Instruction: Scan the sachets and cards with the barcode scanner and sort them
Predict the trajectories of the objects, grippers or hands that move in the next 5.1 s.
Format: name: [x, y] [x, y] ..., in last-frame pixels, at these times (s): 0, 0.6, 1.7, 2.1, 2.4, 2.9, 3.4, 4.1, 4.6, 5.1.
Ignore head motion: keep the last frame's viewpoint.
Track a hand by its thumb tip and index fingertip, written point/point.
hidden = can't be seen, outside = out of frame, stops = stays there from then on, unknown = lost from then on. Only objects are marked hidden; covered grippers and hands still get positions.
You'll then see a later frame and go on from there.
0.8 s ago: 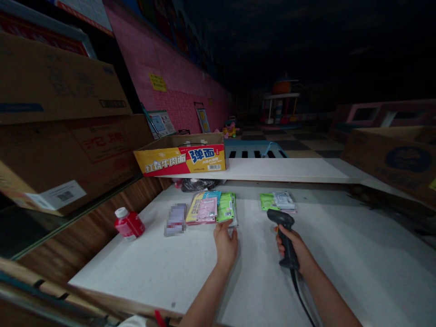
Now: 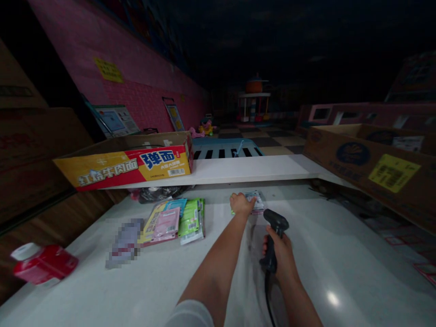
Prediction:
black barcode scanner: [273, 236] [275, 236] [248, 288] [249, 284] [255, 247] [254, 249] [254, 248] [254, 248] [262, 243] [262, 240]
silver-white sachet: [253, 199] [252, 199] [205, 246] [205, 246] [201, 245] [180, 218] [183, 215] [186, 212] stops
left hand: [254, 199]/[243, 198] [249, 200]/[247, 200] [192, 247]/[197, 244] [193, 247]/[197, 245] [190, 244]/[191, 249] [176, 225]/[173, 226] [177, 218]/[174, 218] [195, 229]/[193, 216] [225, 222]/[226, 215] [241, 213]/[229, 204]
right hand: [266, 224]/[268, 234] [268, 224]/[271, 232] [235, 308]/[242, 302] [233, 299]/[241, 293] [249, 240]/[245, 245] [249, 240]/[245, 245] [248, 240]/[244, 245] [248, 239]/[244, 244] [254, 232]/[254, 237] [256, 229]/[255, 235]

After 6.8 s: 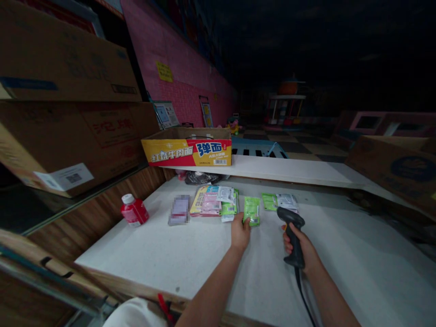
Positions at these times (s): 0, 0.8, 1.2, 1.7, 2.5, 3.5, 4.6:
black barcode scanner: [293, 233] [294, 232] [293, 232] [300, 229] [298, 228] [293, 249] [296, 232]
green sachet: [251, 211] [213, 189] [214, 191] [214, 190] [214, 190] [214, 190] hidden
green sachet: [270, 202] [270, 202] [270, 202] [270, 202] [265, 200] [251, 209] [211, 196]
left hand: [248, 218]/[250, 219] [210, 191]/[207, 188] [208, 193]/[207, 191] [256, 201]/[258, 195] [258, 203]/[258, 203] [246, 214]/[246, 216] [204, 200]/[203, 199]
right hand: [288, 222]/[283, 228] [289, 224]/[284, 228] [289, 224]/[284, 228] [295, 219]/[291, 224] [294, 218]/[289, 223] [283, 238]/[283, 246] [293, 222]/[287, 226]

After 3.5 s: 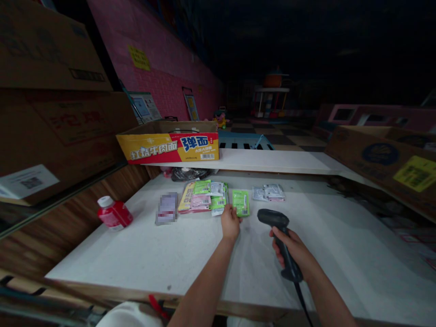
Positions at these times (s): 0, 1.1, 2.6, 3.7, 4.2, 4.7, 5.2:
black barcode scanner: [280, 236] [283, 220] [285, 218] [287, 237] [286, 220] stops
green sachet: [240, 203] [200, 193] [203, 197] stops
silver-white sachet: [260, 193] [260, 193] [254, 192] [251, 204] [250, 203] [221, 190] [200, 190]
left hand: [236, 208]/[236, 209] [192, 197]/[192, 197] [254, 203]/[246, 196] [242, 204]/[244, 201] [243, 206]/[243, 204] [220, 197]/[215, 197] [194, 196]/[189, 194]
right hand: [271, 227]/[271, 234] [280, 211]/[274, 216] [282, 206]/[278, 213] [275, 240]/[282, 244] [282, 210]/[279, 215] [284, 212]/[280, 216] [283, 213]/[280, 217]

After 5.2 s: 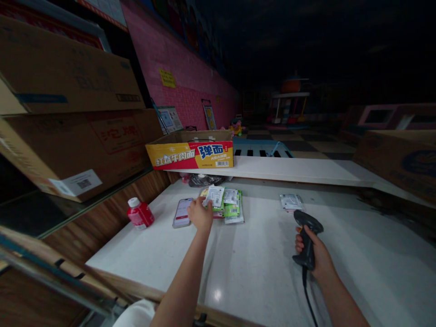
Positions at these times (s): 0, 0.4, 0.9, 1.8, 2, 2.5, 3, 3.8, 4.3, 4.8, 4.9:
black barcode scanner: [307, 234] [307, 235] [313, 235] [310, 236] [302, 239] [306, 247] [305, 232] stops
silver-white sachet: [291, 201] [291, 201] [291, 201] [268, 218] [263, 221] [264, 221] [264, 225] [233, 196] stops
left hand: [209, 201]/[204, 199] [224, 200]/[222, 195] [275, 208]/[277, 207] [259, 214]/[257, 217] [252, 218]/[252, 221] [251, 219]/[253, 221] [251, 220]/[254, 222] [231, 200]/[225, 198] [231, 207]/[230, 203] [243, 209]/[245, 205] [243, 209]/[244, 202]
right hand: [302, 226]/[298, 230] [302, 224]/[298, 229] [309, 223]/[306, 229] [305, 224]/[303, 230] [295, 227]/[294, 232] [292, 246]/[300, 254] [301, 221]/[297, 227] stops

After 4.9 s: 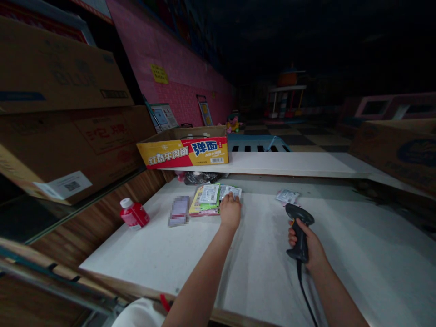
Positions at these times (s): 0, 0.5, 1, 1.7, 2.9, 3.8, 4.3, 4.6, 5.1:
black barcode scanner: [300, 228] [300, 229] [300, 228] [313, 228] [304, 249] [295, 238] [306, 234] stops
silver-white sachet: [287, 196] [287, 196] [287, 196] [290, 190] [261, 211] [261, 213] [261, 213] [224, 187] [218, 190]
left hand: [239, 205]/[239, 198] [236, 199]/[232, 196] [244, 199]/[239, 192] [290, 199]/[278, 192] [253, 218]/[255, 207] [254, 219]/[256, 208] [258, 220]/[259, 211] [225, 198]/[224, 190] [211, 195]/[211, 190]
right hand: [294, 219]/[292, 223] [294, 219]/[292, 223] [296, 218]/[293, 222] [310, 216]/[308, 221] [290, 250]/[298, 258] [282, 233]/[288, 239] [300, 224]/[296, 229] stops

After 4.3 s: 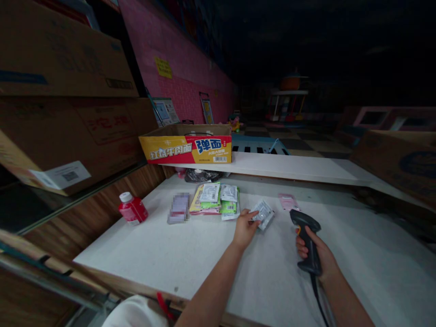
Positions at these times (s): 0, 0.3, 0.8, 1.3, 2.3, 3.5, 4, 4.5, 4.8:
black barcode scanner: [308, 237] [306, 236] [307, 237] [308, 236] [317, 235] [300, 250] [303, 251] [298, 230] [298, 230]
silver-white sachet: [262, 214] [227, 187] [220, 189] [225, 190] [221, 189] [221, 189] [221, 189] [221, 189] hidden
pink sachet: [288, 202] [288, 202] [288, 202] [288, 202] [275, 204] [253, 212] [254, 212] [259, 214] [230, 184]
left hand: [259, 222]/[260, 212] [228, 197]/[226, 189] [213, 193]/[213, 189] [218, 191]/[218, 188] [278, 210]/[272, 207] [249, 213]/[247, 211] [249, 214]/[248, 210] [254, 217]/[254, 211] [222, 189]/[221, 183]
right hand: [303, 227]/[297, 232] [301, 227]/[298, 232] [301, 227]/[298, 231] [301, 226]/[298, 231] [314, 223]/[310, 228] [287, 244]/[289, 249] [291, 243]/[291, 247] [293, 221]/[290, 226] [293, 223]/[289, 226]

